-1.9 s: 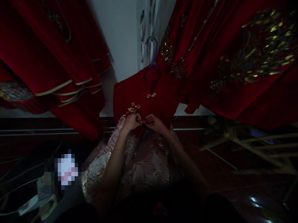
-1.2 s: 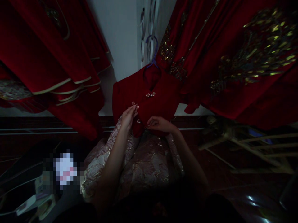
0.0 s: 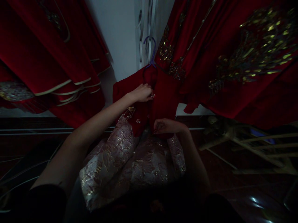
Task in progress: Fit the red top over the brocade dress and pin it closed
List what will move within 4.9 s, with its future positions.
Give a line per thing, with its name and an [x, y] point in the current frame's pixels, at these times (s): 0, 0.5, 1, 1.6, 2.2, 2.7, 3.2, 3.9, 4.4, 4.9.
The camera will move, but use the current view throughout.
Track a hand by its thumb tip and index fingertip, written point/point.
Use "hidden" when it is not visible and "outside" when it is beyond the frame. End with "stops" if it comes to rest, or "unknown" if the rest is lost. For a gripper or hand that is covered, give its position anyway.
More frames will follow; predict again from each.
red top with jeweled clasps: [146, 103] [147, 103] [148, 103] [150, 104] [149, 103] [147, 103] [152, 101] [156, 82] [142, 69] [153, 61]
left hand: [152, 99]/[151, 97] [152, 99]/[151, 97] [151, 98]/[151, 96] [152, 97]/[151, 96] [151, 96]/[151, 95] [150, 94]/[149, 93] [152, 95]/[151, 94] [143, 98]/[141, 101] [121, 91]/[119, 94] [125, 84]/[120, 75]
right hand: [156, 134]/[155, 131] [156, 135]/[153, 130] [156, 133]/[152, 129] [155, 128]/[152, 125] [159, 79]/[159, 79] [160, 94]/[161, 93] [169, 105]/[169, 104] [140, 79]/[148, 76] [165, 78]/[164, 84] [173, 77]/[171, 78]

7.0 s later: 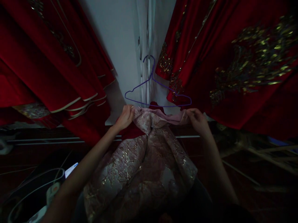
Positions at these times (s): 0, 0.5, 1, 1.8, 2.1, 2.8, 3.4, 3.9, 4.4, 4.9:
left hand: [134, 110]/[135, 110] [154, 118]/[154, 117] [147, 120]/[148, 119] [156, 118]/[156, 118] [150, 118]/[151, 116] [154, 121]/[155, 119] [113, 106]/[115, 107] [118, 99]/[119, 99] [118, 90]/[125, 96] [129, 118]/[130, 115]
right hand: [187, 112]/[187, 113] [190, 110]/[189, 110] [198, 111]/[197, 111] [188, 93]/[187, 92] [198, 97]/[197, 96] [168, 91]/[167, 91] [176, 89]/[175, 90] [176, 89]/[175, 89] [175, 88]/[175, 91] [174, 88]/[174, 91]

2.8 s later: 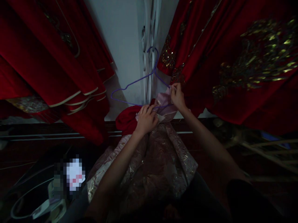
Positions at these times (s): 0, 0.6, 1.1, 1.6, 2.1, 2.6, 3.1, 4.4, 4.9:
red top with jeweled clasps: [127, 120] [127, 120] [127, 120] [127, 120] [130, 123] [128, 119] [126, 110] [137, 104] [140, 105]
pink and gold brocade dress: [148, 159] [148, 156] [147, 156] [147, 154] [148, 153] [147, 154] [148, 152] [147, 162] [147, 162]
left hand: [157, 116]/[158, 115] [115, 101]/[116, 102] [120, 94]/[121, 94] [119, 85]/[126, 91] [130, 114]/[131, 111] [124, 105]/[124, 105] [123, 80]/[121, 81] [142, 86]/[136, 91] [141, 95]/[139, 96]
right hand: [172, 87]/[170, 87] [180, 85]/[178, 85] [180, 85]/[179, 84] [179, 83]/[178, 86] [178, 84]/[178, 87] [178, 84]/[178, 87] [178, 87]/[178, 87] [168, 81]/[168, 76] [196, 88]/[196, 86]

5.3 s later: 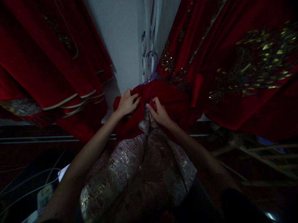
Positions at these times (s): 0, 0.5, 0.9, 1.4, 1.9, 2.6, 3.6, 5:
red top with jeweled clasps: [147, 103] [148, 105] [149, 106] [149, 106] [150, 105] [151, 105] [152, 106] [151, 109]
left hand: [140, 99]/[138, 100] [146, 104]/[148, 104] [147, 105]/[149, 101] [149, 110]/[143, 109] [150, 113]/[152, 110] [151, 112]/[150, 113] [152, 107]/[155, 108] [156, 126]/[154, 125]
right hand: [149, 104]/[152, 104] [151, 106]/[150, 103] [153, 107]/[153, 104] [153, 107]/[152, 103] [154, 108]/[151, 104] [153, 111]/[151, 103] [165, 125]/[167, 111] [153, 132]/[157, 126]

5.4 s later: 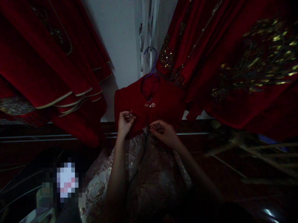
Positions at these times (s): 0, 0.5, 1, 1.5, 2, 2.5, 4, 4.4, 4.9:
left hand: [135, 117]/[128, 113] [134, 116]/[131, 115] [130, 112]/[131, 111] [133, 115]/[131, 113] [131, 117]/[129, 116] [135, 128]/[134, 125] [141, 130]/[141, 129] [141, 130]/[140, 130] [139, 130]/[139, 132]
right hand: [151, 130]/[150, 126] [151, 129]/[149, 125] [136, 113]/[134, 110] [135, 113]/[133, 110] [142, 119]/[140, 114] [155, 127]/[153, 125] [153, 130]/[156, 126] [143, 128]/[142, 125] [143, 127]/[141, 125]

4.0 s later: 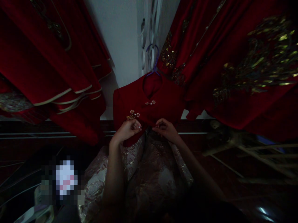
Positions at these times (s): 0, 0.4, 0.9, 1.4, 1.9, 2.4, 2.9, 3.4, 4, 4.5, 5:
left hand: [141, 129]/[141, 128] [141, 129]/[140, 129] [139, 129]/[139, 131] [140, 132]/[137, 128] [143, 132]/[138, 130] [145, 129]/[139, 129] [144, 132]/[139, 130] [142, 125]/[137, 121] [134, 116]/[135, 115] [143, 111]/[140, 114] [151, 107]/[151, 106]
right hand: [153, 129]/[157, 125] [143, 127]/[143, 124] [143, 126]/[141, 124] [154, 124]/[153, 122] [149, 127]/[147, 126] [145, 130]/[144, 128] [147, 129]/[144, 128] [148, 133]/[146, 131] [152, 134]/[149, 134] [158, 138]/[154, 138] [160, 141]/[156, 141]

